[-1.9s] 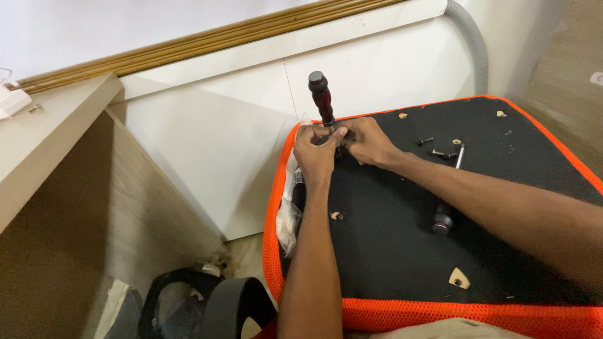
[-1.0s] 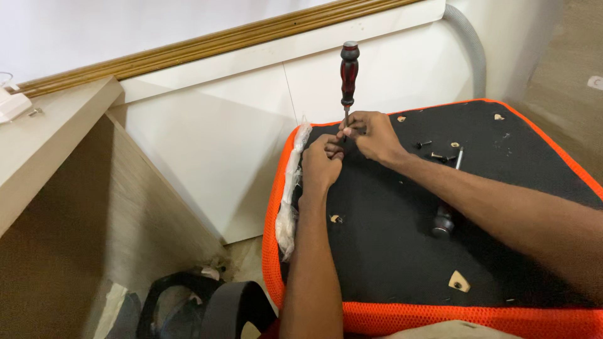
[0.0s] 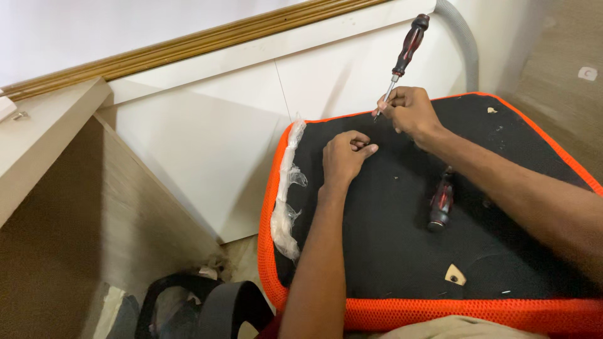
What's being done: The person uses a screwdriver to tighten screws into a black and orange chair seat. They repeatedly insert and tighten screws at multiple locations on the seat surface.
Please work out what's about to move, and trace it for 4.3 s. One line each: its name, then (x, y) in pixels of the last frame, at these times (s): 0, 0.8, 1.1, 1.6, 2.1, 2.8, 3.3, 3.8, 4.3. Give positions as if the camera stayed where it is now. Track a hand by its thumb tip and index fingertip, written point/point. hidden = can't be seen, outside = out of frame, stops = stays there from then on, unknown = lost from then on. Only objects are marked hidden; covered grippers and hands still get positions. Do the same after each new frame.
large red and black screwdriver: (400, 66) (487, 63) (486, 72) (475, 53) (479, 59) (430, 85) (401, 105) (381, 114) (365, 126)
black and orange chair seat: (429, 200) (419, 188) (416, 181) (413, 162) (402, 163) (364, 178) (342, 221) stops
small black screw: (375, 119) (446, 114) (445, 118) (437, 100) (434, 112) (399, 142) (388, 170) (379, 174) hidden
left hand: (377, 148)/(367, 141) (411, 167)/(376, 138) (406, 162)/(374, 135) (403, 140)/(371, 116) (391, 140)/(359, 119) (351, 150)/(318, 132) (301, 164)/(303, 147) (318, 144)/(312, 135) (373, 154)/(371, 144)
right hand: (378, 103)/(382, 110) (458, 97)/(455, 103) (455, 102)/(453, 104) (445, 84)/(444, 88) (444, 96)/(443, 98) (405, 123)/(404, 127) (390, 154)/(390, 153) (379, 162)/(380, 160) (373, 169)/(370, 161)

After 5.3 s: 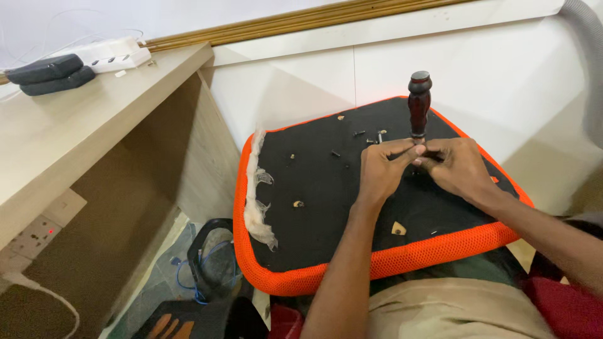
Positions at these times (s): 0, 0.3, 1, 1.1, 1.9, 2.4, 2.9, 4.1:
large red and black screwdriver: (418, 122) (416, 121) (425, 123) (422, 123) (424, 121) (427, 120) (431, 119) (437, 120)
left hand: (422, 147)/(421, 139) (421, 146)/(419, 137) (426, 153)/(423, 147) (426, 154)/(421, 146) (423, 149)/(418, 144) (427, 150)/(427, 140) (425, 163)/(418, 146) (377, 151)/(366, 138)

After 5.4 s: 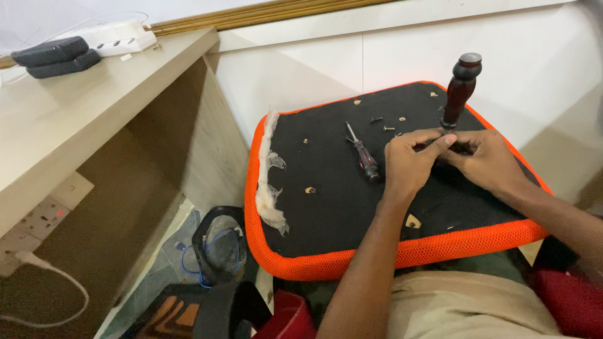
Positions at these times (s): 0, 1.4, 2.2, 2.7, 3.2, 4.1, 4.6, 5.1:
left hand: (451, 140)/(444, 134) (446, 139)/(445, 127) (448, 135)/(441, 129) (439, 133)/(441, 128) stops

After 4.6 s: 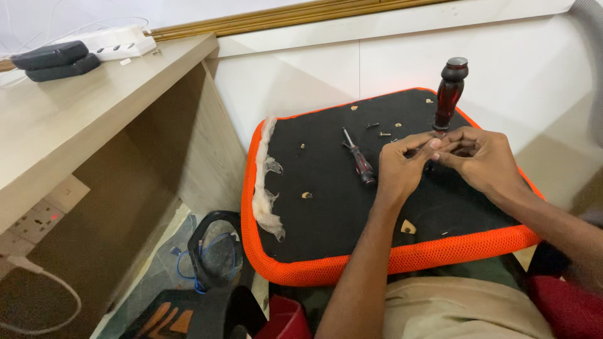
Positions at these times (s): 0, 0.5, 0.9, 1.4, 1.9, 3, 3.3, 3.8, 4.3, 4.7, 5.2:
large red and black screwdriver: (444, 113) (438, 111) (440, 111) (439, 111) (447, 109) (466, 101) (457, 101) (454, 103) (439, 104) (435, 109) (444, 104)
left hand: (439, 142)/(439, 134) (435, 141)/(434, 135) (440, 141)/(436, 136) (437, 144)/(436, 135) (435, 141)/(434, 135) (441, 173)/(432, 128) (430, 167)/(414, 131) (429, 170)/(422, 139) (437, 135)/(433, 126) (438, 137)/(431, 131) (415, 57)/(420, 55)
right hand: (436, 155)/(437, 146) (433, 154)/(429, 146) (435, 152)/(432, 147) (435, 153)/(433, 150) (437, 153)/(433, 146) (442, 139)/(436, 138) (435, 142)/(432, 139) (435, 148)/(433, 142) stops

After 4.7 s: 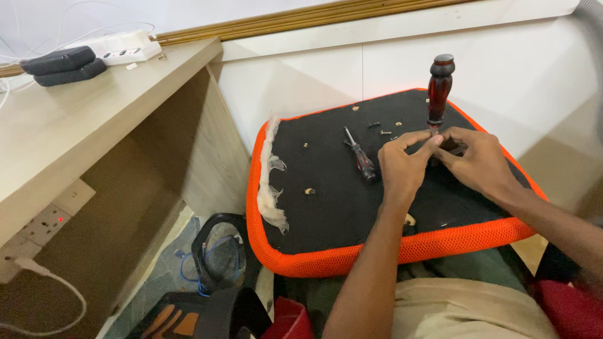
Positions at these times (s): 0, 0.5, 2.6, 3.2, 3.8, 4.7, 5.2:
large red and black screwdriver: (436, 111) (445, 106) hidden (454, 103) (444, 111) stops
left hand: (439, 139)/(433, 133) (416, 60)/(421, 58) unknown

